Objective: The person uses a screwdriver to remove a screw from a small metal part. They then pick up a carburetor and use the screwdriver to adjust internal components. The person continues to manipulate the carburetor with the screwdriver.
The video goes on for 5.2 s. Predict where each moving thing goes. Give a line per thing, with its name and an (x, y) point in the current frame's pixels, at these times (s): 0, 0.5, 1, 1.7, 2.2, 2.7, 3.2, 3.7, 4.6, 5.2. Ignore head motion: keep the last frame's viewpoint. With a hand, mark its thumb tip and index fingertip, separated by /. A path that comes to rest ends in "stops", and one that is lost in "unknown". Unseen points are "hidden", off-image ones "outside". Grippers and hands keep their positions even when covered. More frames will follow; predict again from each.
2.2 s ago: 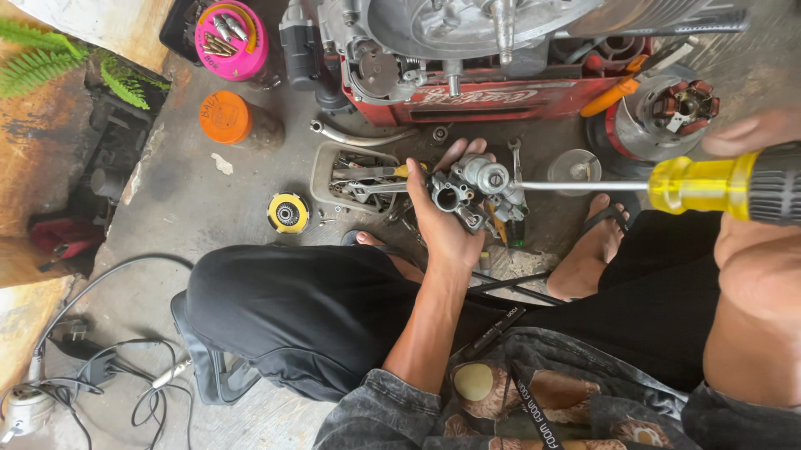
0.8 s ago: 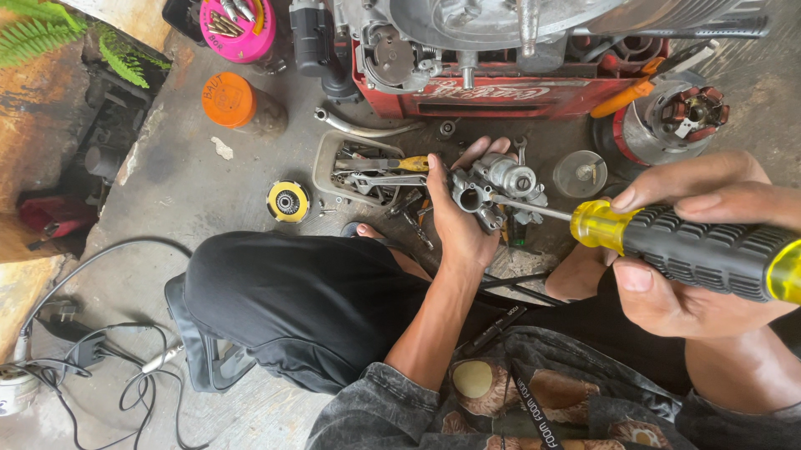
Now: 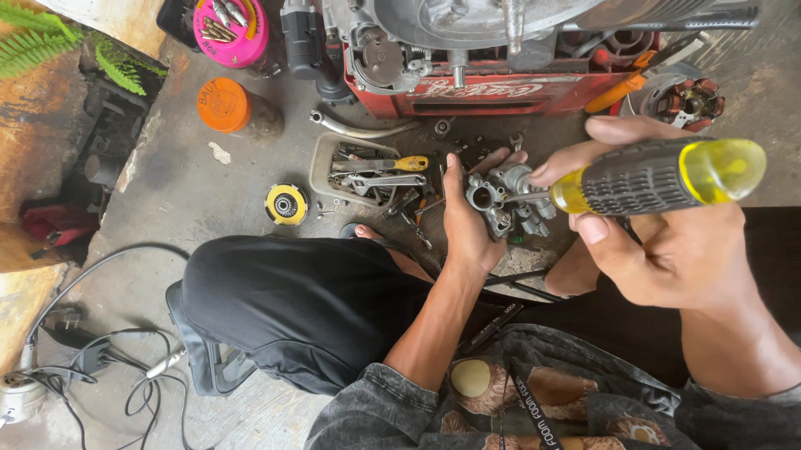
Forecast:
yellow and black screwdriver: (591, 190) (584, 204) (579, 186) (562, 177) (584, 176) (565, 181) (579, 185) (565, 172) (588, 165) (577, 171)
right hand: (581, 214)/(601, 131) (532, 238)/(566, 157) (537, 201)/(521, 201) (521, 187)/(523, 199) (538, 193)/(527, 206) (547, 185)/(518, 206) (517, 206)/(540, 191) (531, 193)/(526, 188) (533, 193)/(530, 190) (520, 200)/(522, 189)

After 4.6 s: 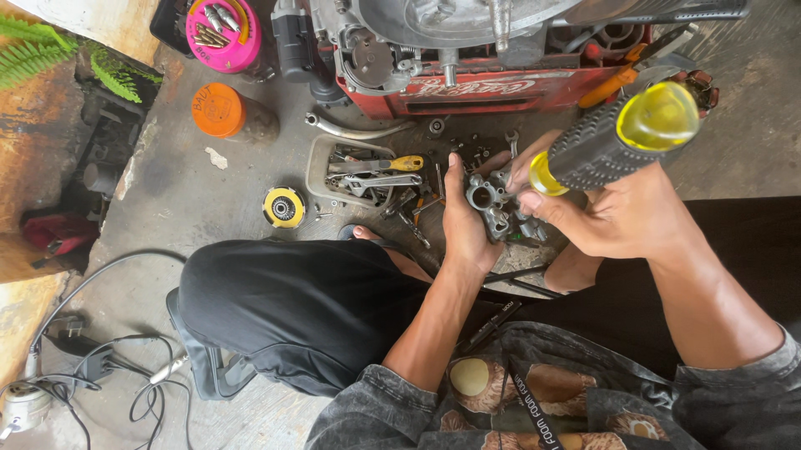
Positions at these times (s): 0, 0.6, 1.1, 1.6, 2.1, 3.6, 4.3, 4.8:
yellow and black screwdriver: (577, 160) (567, 166) (551, 166) (571, 178) (547, 186) (587, 178) (556, 181) (563, 172)
right hand: (524, 190)/(521, 187) (512, 197)/(513, 186) (520, 191)/(513, 185) (517, 200)/(528, 191) (517, 198)/(527, 196) (525, 197)/(521, 192) (510, 201)/(519, 198) (526, 196)/(518, 185)

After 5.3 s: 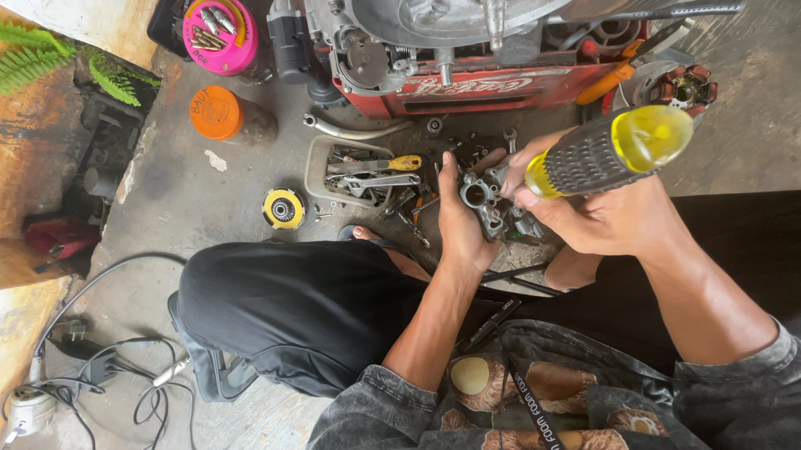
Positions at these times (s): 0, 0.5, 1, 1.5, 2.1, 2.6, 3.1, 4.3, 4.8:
grey metal carburetor: (494, 200) (497, 200) (498, 201) (490, 193) (497, 196) (503, 202) (504, 204) (501, 182) (506, 181)
yellow and black screwdriver: (572, 164) (571, 165) (565, 188) (579, 224) (583, 257) (579, 266) (584, 258) (624, 116) (616, 199)
left hand: (446, 157)/(504, 152) (446, 157)/(504, 153) (445, 159)/(503, 155) (429, 158)/(484, 146) (438, 156)/(494, 149) (450, 157)/(505, 157) (449, 160)/(503, 159) (446, 148)/(495, 142) (461, 140)/(505, 140)
right hand: (523, 191)/(521, 175) (556, 194)/(537, 161) (535, 218)/(537, 174) (541, 244)/(615, 192) (620, 332)/(638, 269) (709, 394)/(641, 346) (725, 342)/(684, 330) (598, 117)/(612, 89) (594, 159)/(593, 155)

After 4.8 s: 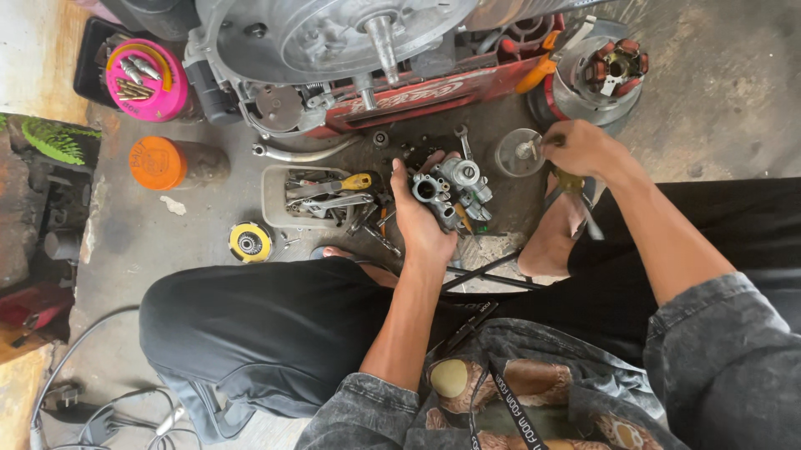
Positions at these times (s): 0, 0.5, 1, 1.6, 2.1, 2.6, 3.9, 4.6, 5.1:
grey metal carburetor: (452, 191) (462, 198) (458, 197) (454, 203) (448, 210) (447, 212) (461, 213) stops
yellow and black screwdriver: (571, 184) (553, 174) (545, 175) (520, 219) (510, 240) (513, 249) (531, 185) (503, 201) (491, 229)
small brass jet screw: hidden hidden hidden (469, 180) (437, 200) (436, 206) hidden hidden hidden
left hand: (399, 160)/(445, 150) (408, 166)/(457, 159) (404, 165)/(454, 156) (396, 166)/(450, 157) (394, 174)/(446, 163) (394, 173)/(447, 161) (407, 172)/(465, 167) stops
right hand: (542, 147)/(542, 142) (530, 155)/(552, 151) (508, 146)/(512, 150) (471, 164)/(463, 168) (447, 200)/(437, 189) (455, 209)/(438, 194) (588, 194)/(666, 75) (547, 218)/(579, 123) (495, 262)/(520, 182)

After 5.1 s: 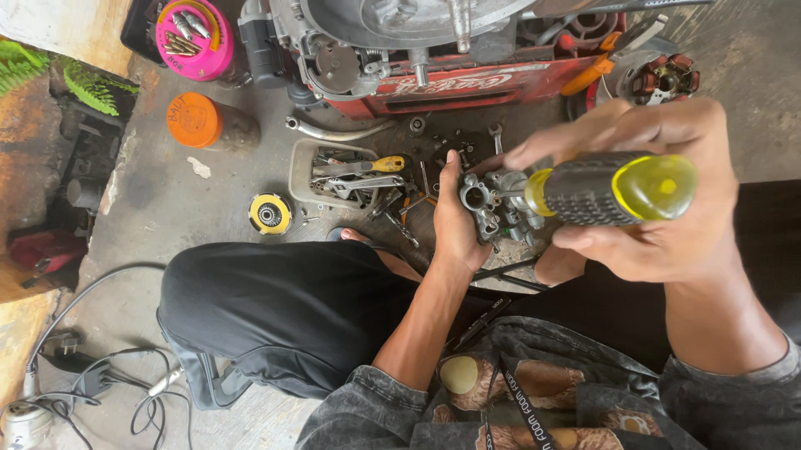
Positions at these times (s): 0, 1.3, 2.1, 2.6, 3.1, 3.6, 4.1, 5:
grey metal carburetor: (498, 202) (494, 206) (494, 205) (490, 203) (496, 203) (494, 204) (493, 202) (449, 174)
yellow and black screwdriver: (566, 193) (551, 170) (552, 178) (588, 169) (592, 146) (569, 183) (589, 170) (593, 205)
left hand: (452, 153)/(509, 158) (452, 153)/(517, 156) (454, 155)/(512, 164) (446, 154)/(504, 161) (450, 153)/(507, 160) (448, 155)/(504, 161) (440, 158)/(492, 157) (393, 151)/(436, 136)
right hand: (563, 228)/(608, 144) (526, 173)/(508, 196) (549, 179)/(512, 192) (517, 188)/(524, 175) (535, 172)/(551, 154) (536, 211)/(527, 168) (540, 197)/(548, 186) (612, 244)/(620, 181)

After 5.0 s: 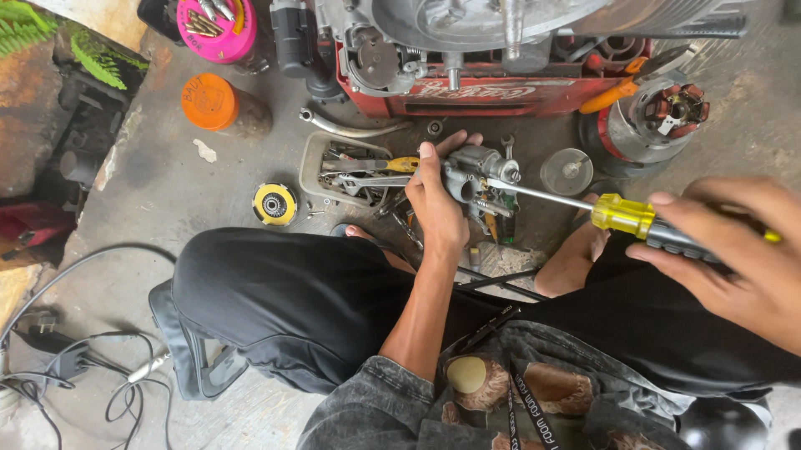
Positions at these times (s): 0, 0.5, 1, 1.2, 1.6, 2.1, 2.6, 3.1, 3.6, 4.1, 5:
grey metal carburetor: (477, 176) (474, 178) (477, 182) (478, 183) (478, 183) (478, 182) (473, 173) (459, 165) stops
yellow and black screwdriver: (627, 216) (620, 222) (634, 233) (635, 236) (633, 234) (632, 229) (576, 208) (545, 194) (550, 192) stops
left hand: (425, 148)/(466, 138) (429, 145)/(470, 139) (431, 153)/(466, 142) (435, 153)/(468, 142) (435, 154)/(467, 144) (436, 151)/(470, 143) (426, 143)/(461, 136) (415, 139)/(449, 129) stops
right hand: (642, 256)/(658, 194) (646, 247)/(629, 210) (645, 259)/(638, 211) (641, 270)/(657, 218) (651, 266)/(658, 218) (650, 262)/(674, 218) (598, 234)/(614, 200) (564, 220)/(573, 182) (566, 220)/(577, 177) (573, 224)/(586, 187) (570, 220)/(585, 173)

